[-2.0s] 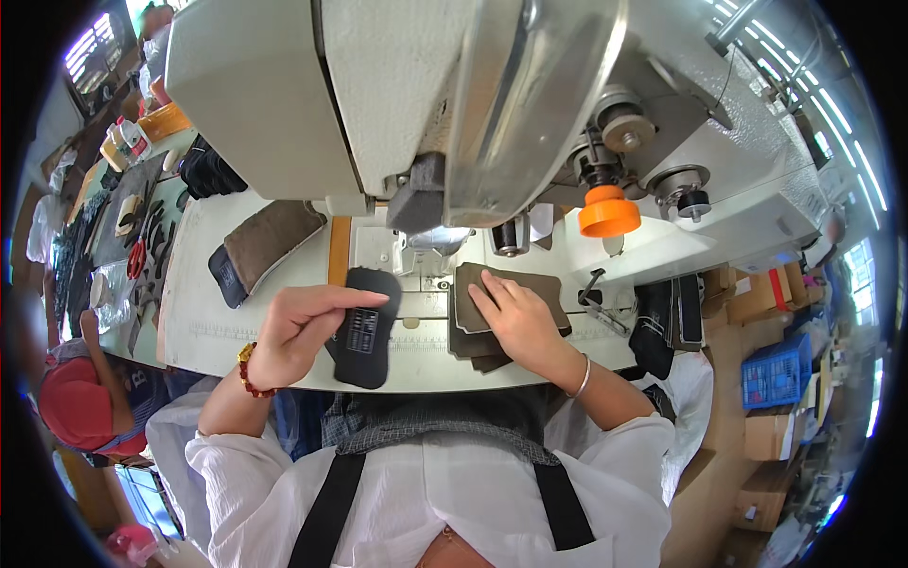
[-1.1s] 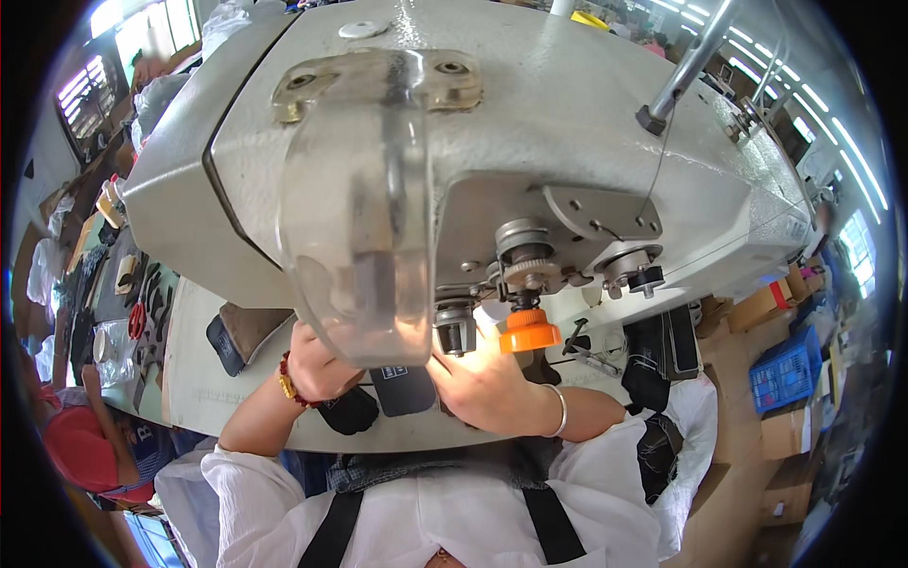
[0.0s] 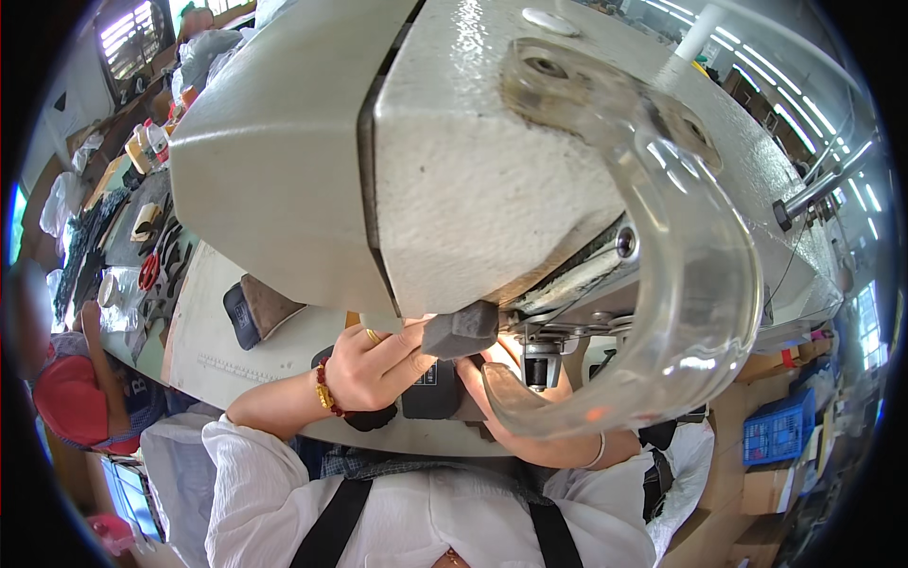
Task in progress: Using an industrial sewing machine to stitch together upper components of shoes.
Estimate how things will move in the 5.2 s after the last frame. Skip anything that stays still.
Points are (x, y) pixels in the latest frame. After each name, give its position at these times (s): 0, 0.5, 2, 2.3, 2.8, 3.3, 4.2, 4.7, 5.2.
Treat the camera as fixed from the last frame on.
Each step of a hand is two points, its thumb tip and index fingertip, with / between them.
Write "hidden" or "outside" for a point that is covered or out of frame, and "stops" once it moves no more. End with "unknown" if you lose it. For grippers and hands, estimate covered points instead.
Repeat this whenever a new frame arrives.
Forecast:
black shoe tongue piece with white label: (431, 385) (429, 388) (409, 379) (432, 385) (434, 387) (428, 384) (427, 382) (423, 382) (421, 375)
left hand: (415, 353)/(428, 342) (400, 352)/(417, 335) (420, 366)/(440, 352) (408, 360)/(428, 353) (417, 354)/(435, 344) (412, 343)/(428, 330) (413, 337)/(425, 329) (412, 337)/(430, 324) (411, 336)/(432, 324)
right hand: (499, 387)/(462, 352) (493, 378)/(457, 348) (481, 392)/(482, 383) (475, 381)/(475, 372) (497, 368)/(475, 340) (485, 371)/(469, 342) (487, 359)/(481, 343) (501, 335)/(484, 335) (475, 390)/(462, 362)

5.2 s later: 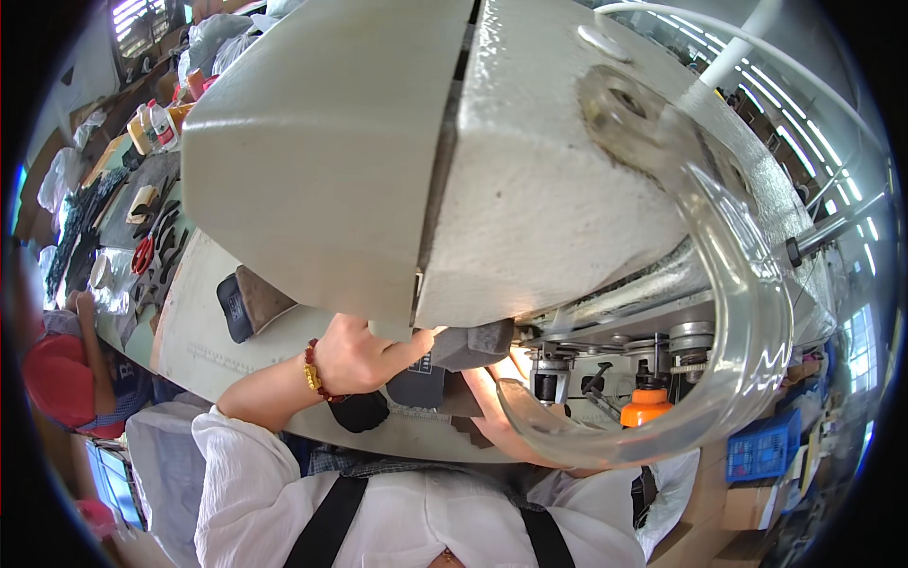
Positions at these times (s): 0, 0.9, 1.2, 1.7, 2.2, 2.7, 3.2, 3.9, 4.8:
brown shoe upper panel: (457, 398) (449, 390) (453, 394) (473, 363) (474, 371) hidden hidden hidden hidden
left hand: (408, 339)/(431, 328) (403, 352)/(416, 343) (402, 354)/(419, 347) (415, 360)/(427, 352) (413, 364)/(426, 359) (402, 334)/(412, 333) (408, 336)/(422, 336) (412, 344)/(424, 347) (404, 347)/(413, 349)
right hand: (469, 397)/(458, 368) (471, 396)/(473, 379) (477, 389)/(464, 374) (473, 391)/(458, 385) (470, 397)/(449, 396) (476, 355)/(461, 341) (488, 339)/(477, 334) (484, 356)/(460, 346) (482, 373)/(465, 358)

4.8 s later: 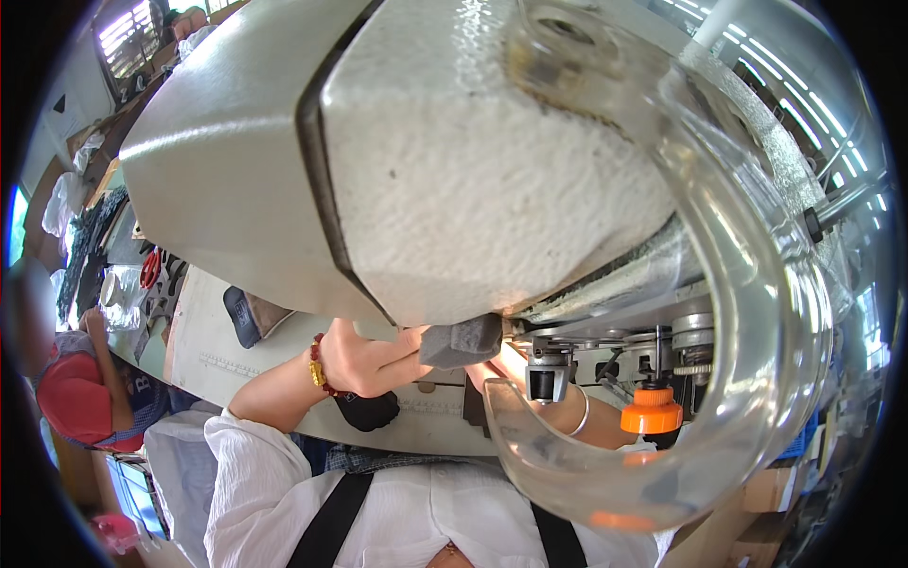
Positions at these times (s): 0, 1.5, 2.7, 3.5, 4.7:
black shoe tongue piece with white label: hidden (357, 387) (360, 384) (364, 372) (431, 388)
brown shoe upper panel: hidden (507, 389) (519, 379) (549, 370) (473, 399)
left hand: (410, 343)/(419, 344) (427, 289)/(439, 257) (328, 398)/(342, 377) (347, 385)/(345, 378) (420, 350)/(421, 346)
right hand: (490, 365)/(471, 351) (526, 317)/(521, 310) (525, 410)/(510, 377) (548, 390)/(542, 362) (520, 344)/(489, 330)

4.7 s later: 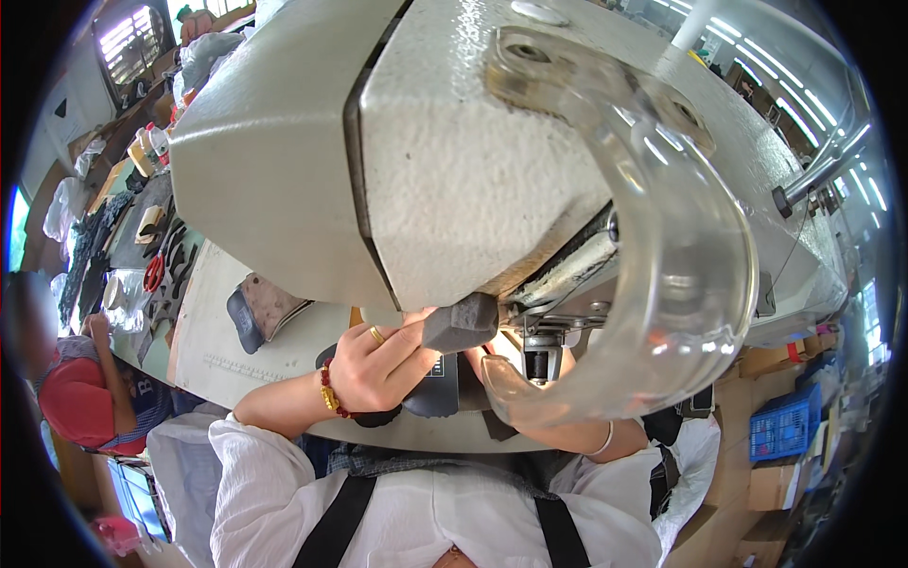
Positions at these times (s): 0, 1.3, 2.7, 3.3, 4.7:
black shoe tongue piece with white label: (433, 383) (438, 379) (418, 366) (419, 366) hidden
brown shoe upper panel: (474, 395) (475, 392) (470, 376) (474, 354) hidden
left hand: (421, 346)/(422, 342) (424, 349)/(415, 349) (409, 340)/(427, 329) (423, 352)/(432, 337) (408, 327)/(418, 321)
right hand: (519, 341)/(488, 327) (521, 358)/(485, 339) (504, 375)/(480, 342) (471, 383)/(461, 376) (496, 331)/(462, 328)

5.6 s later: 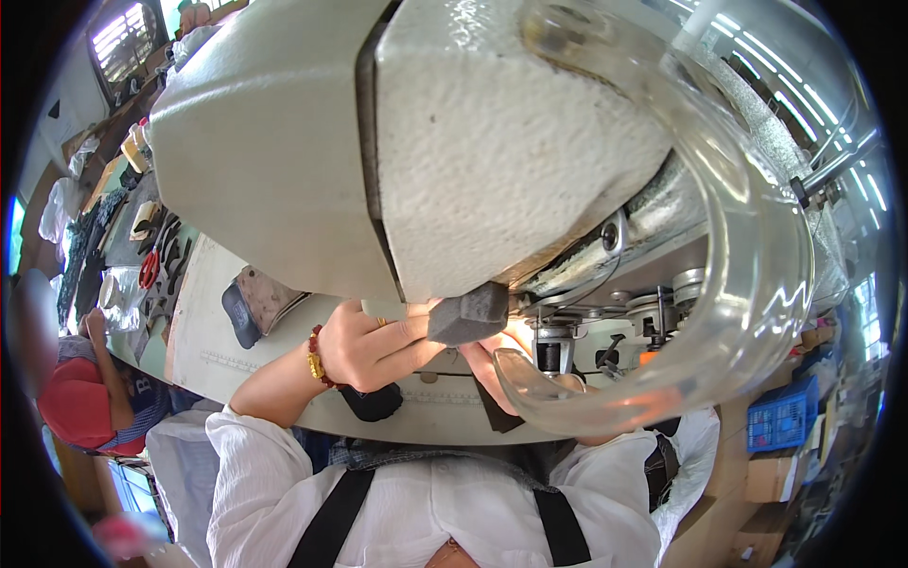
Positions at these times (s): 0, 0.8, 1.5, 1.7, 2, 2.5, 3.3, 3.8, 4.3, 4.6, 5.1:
black shoe tongue piece with white label: (370, 399) (370, 399) (370, 399) (370, 399) (370, 399) (370, 399) (370, 399) (363, 396) (354, 377) (356, 383) (359, 384)
brown shoe upper panel: (498, 409) (498, 409) (498, 409) (498, 409) (498, 409) (498, 409) (498, 409) (486, 430) (499, 423) (513, 447) (517, 438)
left hand: (409, 334)/(428, 330) (418, 326)/(427, 323) (411, 310)/(416, 299) (415, 308)/(420, 298) (421, 294)/(424, 282) (378, 239)/(388, 210) (289, 366)/(290, 330) (345, 401)/(378, 371) (386, 420)/(371, 389) (366, 399)/(364, 390) (319, 357)/(343, 320)
right hand: (500, 334)/(470, 321) (498, 309)/(454, 310) (510, 349)/(483, 319) (510, 349)/(498, 316) (501, 324)/(490, 306) (508, 352)/(491, 341) (532, 416)/(509, 376) (538, 406)/(518, 382) (534, 401)/(515, 377) (555, 382)/(526, 354) (502, 366)/(465, 329)

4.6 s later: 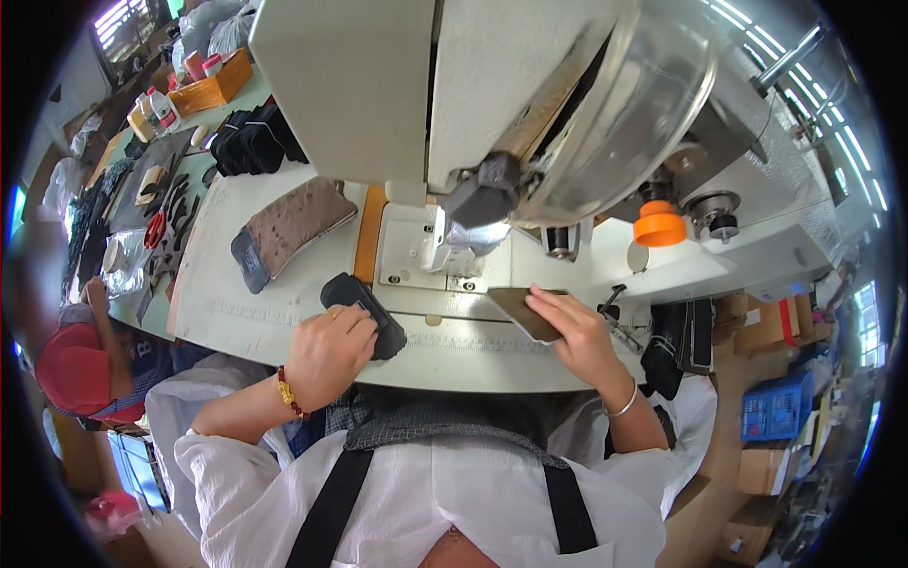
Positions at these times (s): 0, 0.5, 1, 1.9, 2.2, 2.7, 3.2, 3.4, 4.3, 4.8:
black shoe tongue piece with white label: (363, 314) (366, 314) (451, 298) (447, 298) (445, 300) (441, 295) (437, 287) stops
brown shoe upper panel: (529, 312) (533, 265) (502, 275) (505, 236) (505, 230) (491, 254) (476, 260) (473, 249) (484, 233) (495, 203)
left hand: (371, 341)/(368, 330) (325, 297)/(352, 259) (429, 300)/(462, 266) (423, 281)/(431, 265) (422, 274)/(433, 256) (421, 267)/(431, 254) (423, 264)/(450, 243) (424, 264)/(451, 243) (422, 269)/(441, 260) (425, 277)/(442, 267)
right hand: (557, 330)/(530, 298) (507, 301)/(472, 259) (508, 316)/(479, 274) (543, 260)/(507, 248) (544, 264)/(501, 254) (509, 279)/(485, 254) (496, 325)/(477, 282) (499, 319)/(479, 278) (495, 302)/(477, 288) (483, 306)/(465, 293)

